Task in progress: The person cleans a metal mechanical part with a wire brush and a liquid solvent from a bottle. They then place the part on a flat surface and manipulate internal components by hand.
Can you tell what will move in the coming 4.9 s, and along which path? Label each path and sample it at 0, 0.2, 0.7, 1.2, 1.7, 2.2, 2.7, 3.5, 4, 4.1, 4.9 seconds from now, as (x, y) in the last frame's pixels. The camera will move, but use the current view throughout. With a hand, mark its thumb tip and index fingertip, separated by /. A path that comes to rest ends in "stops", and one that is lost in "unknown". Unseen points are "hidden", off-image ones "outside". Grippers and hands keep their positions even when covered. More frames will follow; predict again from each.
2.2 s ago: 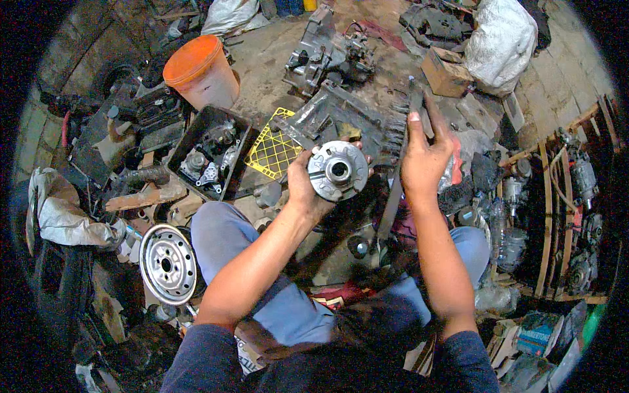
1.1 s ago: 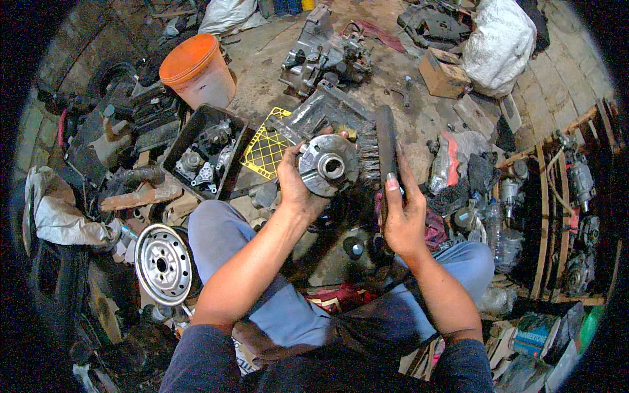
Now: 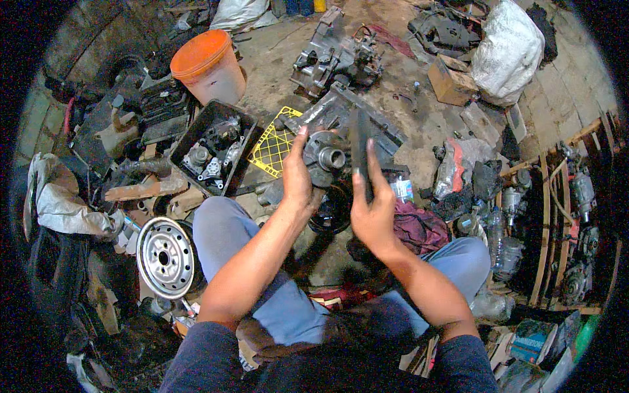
round metal hub part: (325, 158) (284, 140) (339, 157) (348, 156) (343, 153) (351, 152) (355, 151) (359, 150) (353, 151) (355, 152) (362, 152)
wire brush: (360, 157) (355, 174) (397, 170) (388, 172) (366, 166) (369, 146) (376, 136) (374, 131) (369, 135) (382, 159) (425, 172)
left hand: (299, 128)/(327, 131) (257, 119)/(284, 115) (327, 126)/(326, 132) (351, 145)/(339, 133) (338, 140)/(344, 134) (345, 143)/(347, 135) (349, 144)/(352, 134) (351, 139)/(345, 127) (349, 139)/(342, 127) (347, 143)/(341, 131) (359, 143)/(357, 133)
right hand: (358, 174)/(371, 142) (362, 193)/(370, 163) (400, 178)/(405, 160) (391, 186)/(398, 163) (367, 185)/(377, 155) (367, 156)/(378, 131) (371, 140)/(384, 122) (371, 131)/(379, 118) (368, 139)/(379, 120) (378, 165)/(388, 145) (417, 177)/(432, 158)

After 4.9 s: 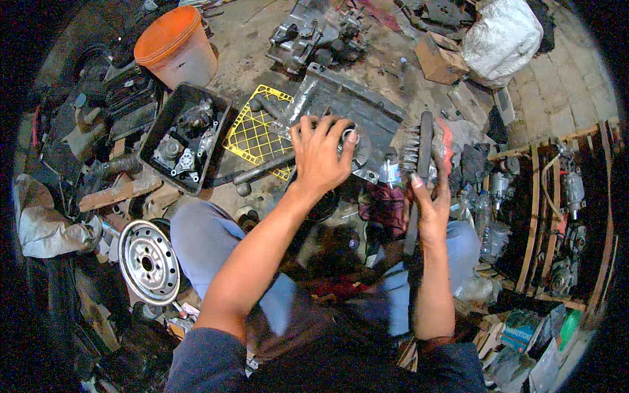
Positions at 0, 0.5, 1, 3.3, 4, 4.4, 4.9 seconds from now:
round metal hub part: (352, 145) (351, 149) (352, 170) (339, 199) (316, 209) (286, 220) (287, 222)
wire brush: (422, 167) (406, 176) (397, 173) (379, 194) (370, 210) stops
plastic solvent bottle: (348, 241) (348, 241) (348, 241) (348, 241) (348, 241) (368, 248) (343, 269)
left hand: (349, 135)/(346, 122) (347, 142)/(349, 128) (342, 155)/(343, 140) (342, 183)/(339, 172) (314, 185)/(312, 190) (289, 198)/(284, 199) (289, 203)/(283, 209)
right hand: (416, 175)/(429, 152) (402, 183)/(403, 164) (394, 183)/(405, 153) (376, 211)/(387, 198) (345, 233)/(353, 212) (367, 209)/(362, 210) (321, 239)/(322, 237)

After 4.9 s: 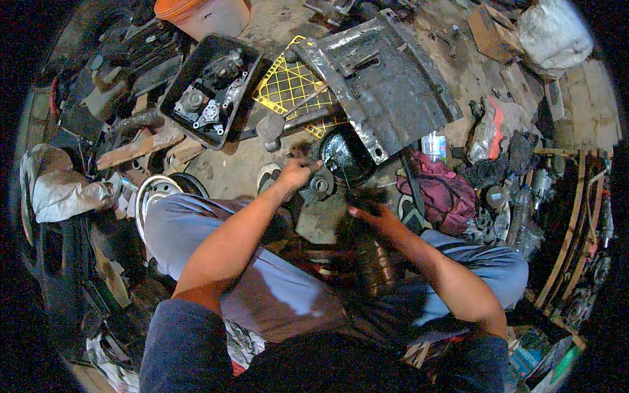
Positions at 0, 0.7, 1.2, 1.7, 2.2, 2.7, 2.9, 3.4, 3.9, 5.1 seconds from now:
round metal hub part: (316, 184) (329, 180) (330, 179) (329, 178) (328, 175) (326, 174) (326, 175) (312, 182) (305, 185) (314, 176)
plastic solvent bottle: (371, 246) (375, 251) (378, 256) (378, 254) (377, 227) (369, 206) stops
left hand: (321, 164)/(314, 170) (333, 156)/(333, 165) (334, 155)/(335, 166) (331, 152)/(334, 163) (330, 151)/(329, 157) (328, 153)/(328, 156) (327, 154)/(327, 156) (310, 160)/(310, 166) (298, 161)/(302, 165) (309, 154)/(311, 159)
right hand: (352, 209)/(353, 206) (349, 210)/(349, 210) (351, 213)/(351, 214) (351, 215)/(355, 217) (367, 210)/(381, 181) (376, 218)/(376, 186) (373, 221)/(375, 190) (371, 165)/(380, 159) (339, 163)/(337, 162) (378, 155)/(373, 143)

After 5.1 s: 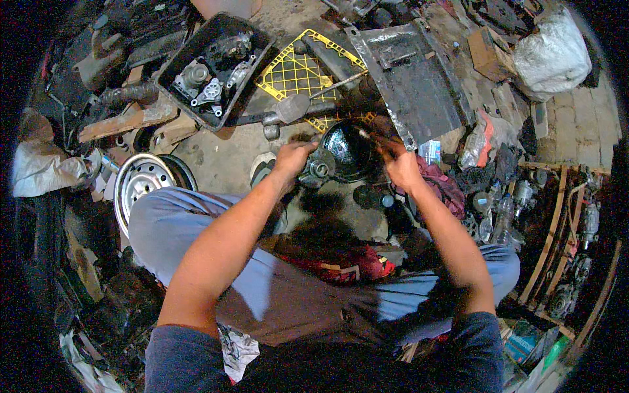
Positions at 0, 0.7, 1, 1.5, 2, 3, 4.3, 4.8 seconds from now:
round metal hub part: (316, 168) (331, 160) (337, 159) (349, 178) (396, 78) (422, 95) stops
plastic solvent bottle: (374, 198) (374, 198) (375, 197) (378, 200) (398, 214) (422, 211) (318, 211) (320, 211)
small thin metal rod: (371, 138) (402, 171) (393, 178) (380, 189) (398, 177) (446, 175) (367, 163) (361, 165)
left hand: (316, 144)/(316, 150) (332, 136)/(326, 143) (341, 142)/(329, 146) (359, 162)/(350, 154) (420, 53)/(391, 47) (395, 201)/(392, 181) (344, 205)/(324, 185) (343, 207)/(323, 189)
right hand: (382, 153)/(378, 141) (404, 175)/(406, 168) (381, 208)/(385, 186) (379, 209)/(392, 197) (398, 203)/(409, 183) (428, 197)/(440, 183) (366, 169)/(369, 160) (360, 167)/(362, 159)

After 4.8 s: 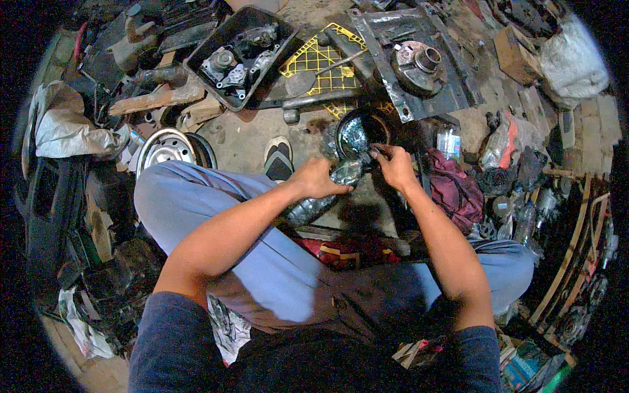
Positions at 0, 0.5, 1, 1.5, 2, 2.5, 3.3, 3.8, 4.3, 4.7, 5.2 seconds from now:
left hand: (350, 190)/(333, 172) (350, 190)/(335, 172) (351, 194)/(334, 177) (349, 191)/(330, 178) (350, 191)/(333, 178) (349, 193)/(329, 181) stops

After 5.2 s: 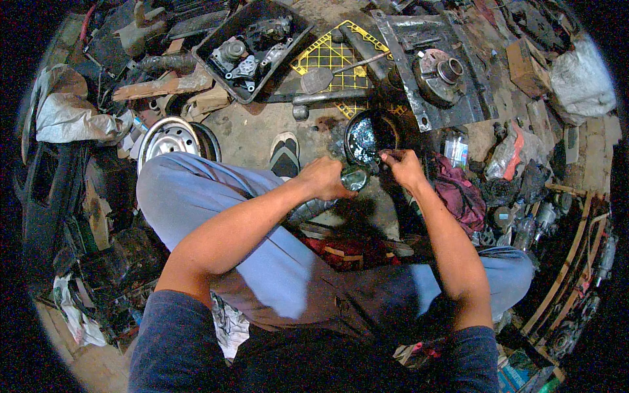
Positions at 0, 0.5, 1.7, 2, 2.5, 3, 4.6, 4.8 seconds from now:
plastic solvent bottle: (331, 195) (332, 194) (331, 194) (330, 194) (330, 195) (331, 194) (334, 193) (352, 169)
small thin metal rod: (380, 158) (382, 158) (380, 157) (384, 156) (381, 150) (376, 149) (387, 153) (394, 151)
left hand: (351, 196)/(331, 182) (352, 195)/(330, 180) (351, 194)/(330, 180) (351, 194)/(329, 180) (352, 195)/(331, 180) (352, 194)/(331, 179) (359, 193)/(338, 176) (355, 184)/(347, 154)
right hand: (382, 153)/(386, 158) (380, 157)/(383, 155) (380, 153)/(384, 154) (383, 151)/(383, 153) (387, 150)/(383, 141) (390, 163)/(376, 145) (389, 152)/(387, 148) (394, 157)/(395, 149)

